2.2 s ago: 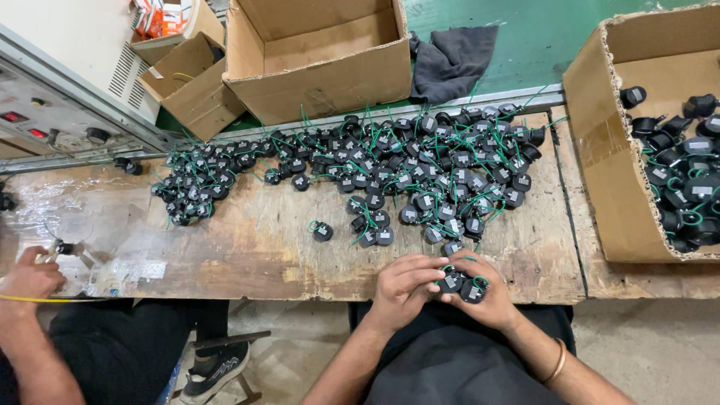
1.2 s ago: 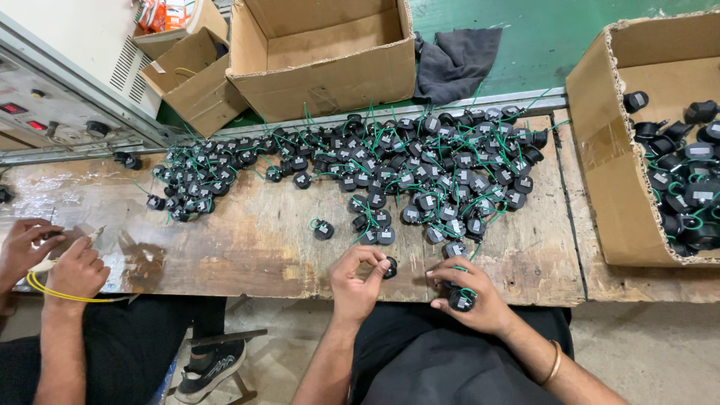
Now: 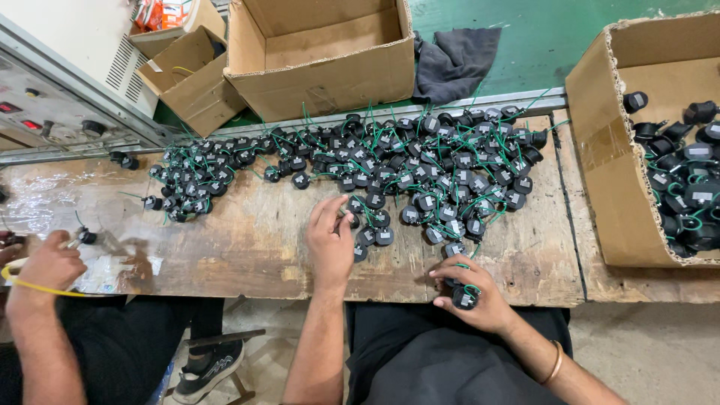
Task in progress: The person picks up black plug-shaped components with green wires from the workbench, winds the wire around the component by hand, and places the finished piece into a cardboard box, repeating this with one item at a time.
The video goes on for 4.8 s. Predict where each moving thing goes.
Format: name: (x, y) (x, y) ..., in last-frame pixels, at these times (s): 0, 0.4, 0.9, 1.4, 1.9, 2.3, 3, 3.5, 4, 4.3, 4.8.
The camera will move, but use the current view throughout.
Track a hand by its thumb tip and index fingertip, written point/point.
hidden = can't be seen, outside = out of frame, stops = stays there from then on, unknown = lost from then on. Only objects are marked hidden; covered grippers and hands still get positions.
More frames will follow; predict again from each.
bunch of black components with coiled green wires: (464, 296) (469, 292) (469, 293) (471, 294) (470, 294) (467, 295) (464, 296) (463, 297) (464, 297) (469, 296) (485, 268)
black round component with green wire: hidden (442, 276) (448, 283) (437, 288) (439, 287) (435, 291) (434, 291) (432, 291) (434, 291) (443, 294) (475, 264)
left hand: (349, 217)/(345, 199) (441, 253)/(437, 231) (446, 264)/(440, 245) (430, 271)/(432, 267) (436, 288)/(426, 279) (437, 279)/(424, 277) (437, 281)/(423, 277) (435, 282)/(422, 280) (437, 282)/(423, 280) (449, 280)/(440, 269) (392, 241)/(388, 224)
right hand: (435, 303)/(433, 276) (439, 297)/(441, 264) (441, 296)/(444, 267) (441, 300)/(442, 276) (443, 299)/(442, 274) (441, 298)/(438, 276) (438, 300)/(438, 278) (438, 299)/(436, 278) (437, 299)/(437, 279) (441, 302)/(441, 276) (482, 283)/(470, 257)

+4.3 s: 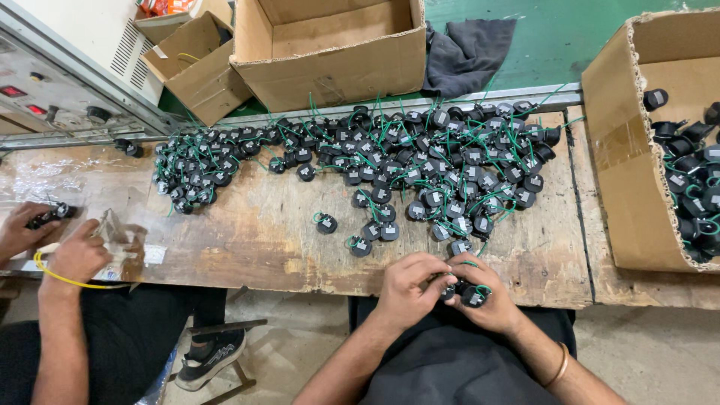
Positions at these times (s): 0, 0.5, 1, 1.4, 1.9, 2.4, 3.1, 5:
bunch of black components with coiled green wires: (474, 295) (491, 267) (490, 268) (490, 267) (491, 266) (493, 262) (489, 269) hidden
black round component with green wire: (360, 246) (359, 247) (359, 248) (350, 250) (350, 243) (468, 273) (466, 275) hidden
black round component with green wire: (448, 291) (481, 262) (484, 264) (486, 264) (487, 262) (487, 255) (489, 262) hidden
left hand: (454, 278)/(446, 266) (397, 237)/(393, 219) (372, 239)/(350, 219) (364, 246)/(357, 227) (365, 250)/(355, 234) (456, 285)/(474, 274) (445, 275)/(448, 259) (349, 236)/(324, 217)
right hand: (445, 300)/(446, 274) (488, 282)/(476, 255) (493, 280)/(475, 251) (495, 280)/(474, 253) (496, 278)/(475, 251) (483, 278)/(476, 241) (476, 288)/(474, 257) (623, 276)/(690, 265)

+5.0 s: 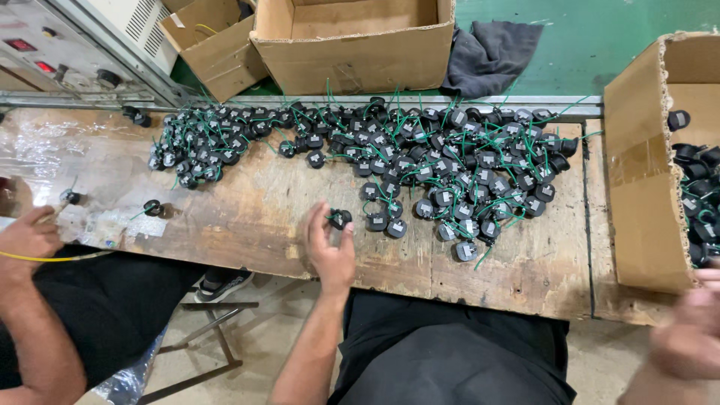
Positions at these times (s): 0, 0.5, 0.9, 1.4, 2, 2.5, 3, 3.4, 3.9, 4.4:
black round component with green wire loop: (340, 219) (449, 280) (446, 288) hidden hidden hidden hidden hidden hidden hidden
black round component with green wire: (377, 222) (377, 222) (378, 228) (449, 289) (449, 292) (453, 288) (463, 280) hidden hidden hidden
black round component with green wire: (396, 228) (396, 228) (396, 228) (396, 228) (396, 228) (396, 228) (409, 248) (450, 292) (452, 283) (443, 295)
left hand: (354, 227)/(331, 206) (385, 223)/(374, 207) (376, 224)/(376, 214) (446, 287)/(455, 269) (428, 266)/(410, 264) (385, 231)/(368, 216) (401, 251)/(402, 249) (441, 263)/(445, 253) (441, 290)/(437, 281) (441, 290)/(427, 281)
right hand: (624, 293)/(695, 289) (436, 291)/(431, 267) (433, 293)/(426, 276) (437, 300)/(440, 275) (433, 294)/(437, 280) (444, 294)/(433, 285) (445, 293)/(451, 257) (439, 310)/(444, 273) (437, 294)/(444, 272) (433, 298)/(435, 280)

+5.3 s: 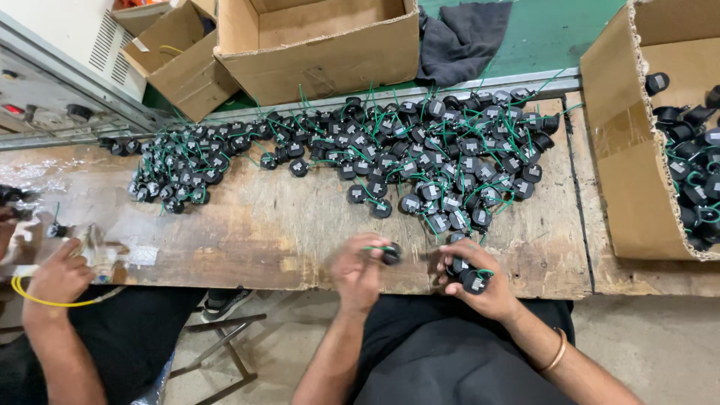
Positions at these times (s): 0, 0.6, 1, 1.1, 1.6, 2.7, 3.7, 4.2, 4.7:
black round component with green wire: (474, 281) (472, 286) (462, 296) (473, 295) outside hidden hidden hidden hidden
black round component with green wire: (390, 254) (457, 270) (436, 288) (444, 287) outside hidden hidden hidden hidden
large pile of black components with green wires: (434, 153) (434, 153) (434, 153) (434, 153) (434, 153) (446, 157) (472, 157) (471, 166) (466, 167)
left hand: (379, 247)/(377, 243) (447, 283)/(437, 273) (425, 273)/(408, 266) (394, 253)/(383, 250) (389, 236)/(382, 230) (438, 196)/(400, 166) (304, 103)/(279, 88) (387, 180)/(373, 152) (360, 199)/(354, 175)
right hand: (445, 292)/(442, 257) (443, 287)/(447, 263) (440, 294)/(435, 276) (444, 292)/(441, 273) outside (447, 276)/(442, 262) (458, 281)/(458, 274) (425, 299)/(418, 290) (399, 302)/(378, 276)

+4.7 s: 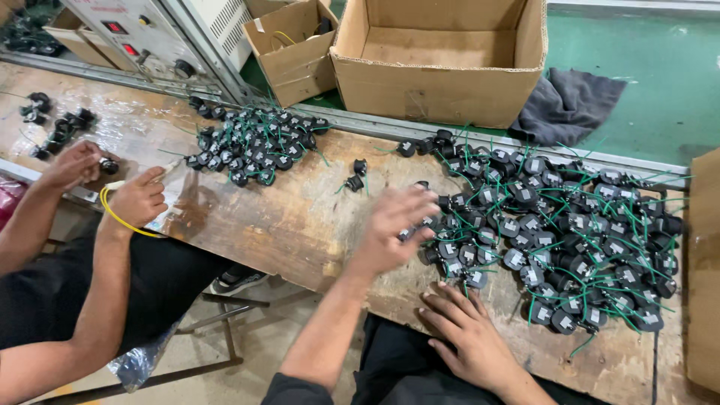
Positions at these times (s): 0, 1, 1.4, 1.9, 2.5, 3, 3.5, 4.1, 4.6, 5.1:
small pile of black components with green wires: (254, 144) (287, 151) (383, 189) (412, 211) stops
black round component with green wire: hidden hidden hidden hidden hidden hidden hidden (456, 289) (455, 296) (473, 337)
left hand: (429, 230)/(431, 205) (276, 118)/(263, 102) (379, 162)/(369, 133) (408, 172)/(403, 150) (332, 159)/(316, 143) (366, 204)/(357, 168) (312, 222)/(304, 211) (462, 333)/(483, 327) (443, 306)/(449, 305) (477, 325)/(479, 327)
right hand: (431, 345)/(418, 311) (424, 358)/(416, 319) (421, 357)/(415, 317) (425, 346)/(420, 322) (437, 346)/(436, 336) (442, 343)/(442, 338) (462, 346)/(461, 337) (495, 356)/(493, 351) (482, 361)/(478, 336) (462, 348)/(471, 327)

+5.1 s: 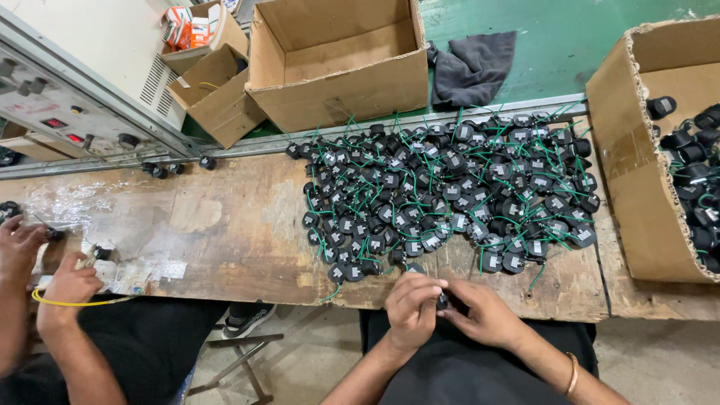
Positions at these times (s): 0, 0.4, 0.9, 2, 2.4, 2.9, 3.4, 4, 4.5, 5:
black round component with green wire: (441, 300) (453, 306) (446, 316) (453, 303) (452, 298) (462, 302) (457, 300) (458, 314) (460, 301) (461, 294)
black round component with green wire: (397, 256) (397, 256) (397, 256) (397, 262) (429, 288) (440, 293) (450, 298) (451, 308) hidden hidden
black round component with green wire: (414, 270) (414, 270) (414, 270) (414, 270) (414, 270) (414, 270) (414, 270) (414, 270) (407, 280) (401, 289)
left hand: (437, 288)/(436, 289) (436, 305)/(435, 296) (447, 306)/(429, 299) (391, 258)/(399, 245) (430, 278)/(424, 270) (451, 305)/(464, 287) (459, 312)/(455, 303) (447, 301)/(445, 290) (404, 296)/(422, 286) (407, 294)/(415, 286)
right hand: (440, 314)/(442, 293) (445, 329)/(451, 295) (433, 316)/(445, 300) (434, 308)/(434, 283) (436, 313)/(437, 273) (442, 310)/(444, 272) (443, 313)/(442, 283) (440, 327)/(441, 293) (444, 311)/(439, 300) (444, 310)/(441, 282)

